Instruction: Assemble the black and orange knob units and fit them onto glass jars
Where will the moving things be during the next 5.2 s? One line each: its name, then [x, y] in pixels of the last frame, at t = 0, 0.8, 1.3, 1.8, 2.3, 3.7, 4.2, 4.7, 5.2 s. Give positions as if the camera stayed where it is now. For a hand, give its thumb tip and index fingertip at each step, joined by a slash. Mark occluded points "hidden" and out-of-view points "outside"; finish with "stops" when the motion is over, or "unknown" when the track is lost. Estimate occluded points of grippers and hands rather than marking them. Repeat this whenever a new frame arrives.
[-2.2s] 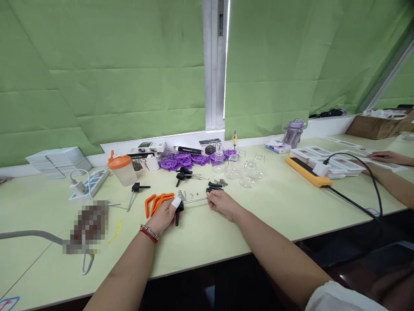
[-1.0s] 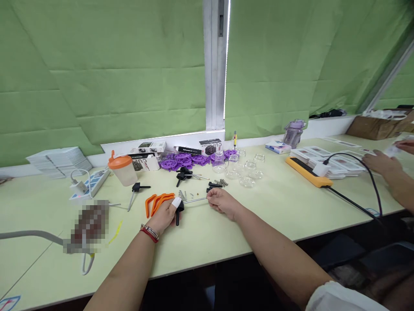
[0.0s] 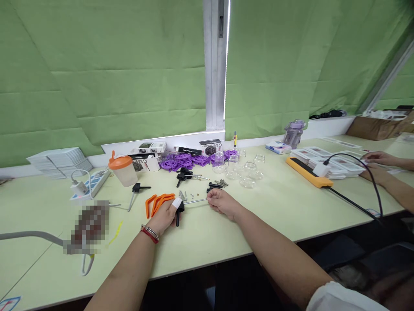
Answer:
black knob with metal rod: [183, 207] [184, 207] [183, 208] [183, 208] [183, 207] [202, 166] [199, 169] stops
black knob with metal rod: [136, 191] [136, 191] [136, 191] [136, 191] [136, 191] [136, 191] [138, 191] [154, 178] [185, 185]
left hand: [179, 200]/[181, 212] [180, 200]/[181, 213] [179, 200]/[181, 212] [180, 200]/[181, 212] [180, 201]/[181, 213] [140, 200]/[142, 196] [144, 204]/[145, 204] [149, 194]/[153, 189] [177, 199]/[155, 178]
right hand: [206, 199]/[209, 199] [205, 194]/[210, 202] [205, 198]/[210, 201] [205, 198]/[211, 203] [205, 198]/[211, 203] [215, 167]/[213, 171] [212, 173]/[212, 175] [205, 173]/[205, 167] [189, 191]/[188, 183]

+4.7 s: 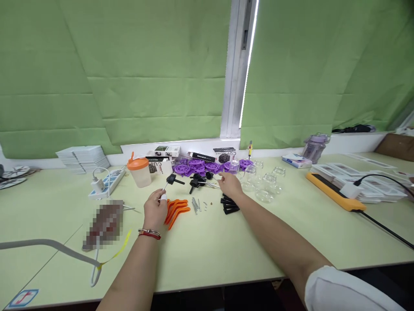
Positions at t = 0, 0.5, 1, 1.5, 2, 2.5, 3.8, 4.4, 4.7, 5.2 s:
black knob with metal rod: [170, 181] [203, 193] [189, 210] [188, 215] [196, 219] [199, 219] stops
left hand: [163, 197]/[167, 192] [192, 206]/[172, 183] [192, 201]/[195, 206] [190, 218]/[189, 217] [197, 227]/[196, 221] [200, 227]/[198, 223] stops
right hand: [220, 181]/[219, 175] [203, 199]/[203, 190] [203, 203]/[204, 209] [215, 205]/[212, 207] [225, 214]/[225, 212] [223, 212]/[223, 214] [221, 212]/[224, 218] [219, 211]/[224, 220] [220, 210]/[225, 219] [221, 208]/[225, 218]

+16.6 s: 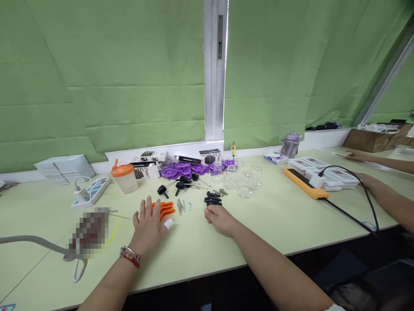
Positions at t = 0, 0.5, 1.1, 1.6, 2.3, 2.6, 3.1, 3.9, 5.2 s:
black plastic handle piece: [212, 205] [212, 205] [212, 205] [212, 210] [201, 216] [197, 211] [196, 206] [197, 206] [215, 220]
left hand: [167, 219]/[158, 201] [156, 233]/[139, 218] [157, 262]/[149, 239] [186, 262]/[185, 236] [203, 210]/[201, 213] [203, 209]/[199, 213] [201, 211]/[200, 209] [201, 214]/[200, 210] [207, 227]/[214, 228]
right hand: [204, 210]/[207, 220] [225, 222]/[235, 206] [227, 216]/[231, 211] [217, 211]/[215, 214] [201, 212]/[200, 214] [213, 187]/[211, 189] [214, 192]/[212, 193] [215, 190]/[214, 193] [204, 195]/[202, 198]

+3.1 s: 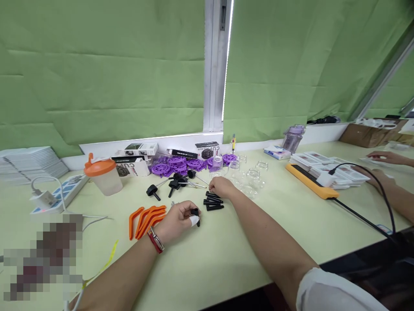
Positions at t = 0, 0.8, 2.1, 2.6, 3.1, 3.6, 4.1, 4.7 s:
black plastic handle piece: [196, 215] [197, 215] [219, 232] [198, 212] stops
left hand: [201, 219]/[199, 215] [201, 222]/[199, 216] [208, 236]/[215, 236] [200, 217]/[202, 217] [201, 215]/[202, 217] [202, 214]/[200, 221] stops
right hand: [213, 191]/[211, 192] [215, 190]/[212, 192] [203, 197]/[200, 201] [199, 199]/[199, 202] [198, 206]/[196, 208] [198, 208]/[194, 211] [228, 188]/[226, 187] [230, 196]/[229, 195]

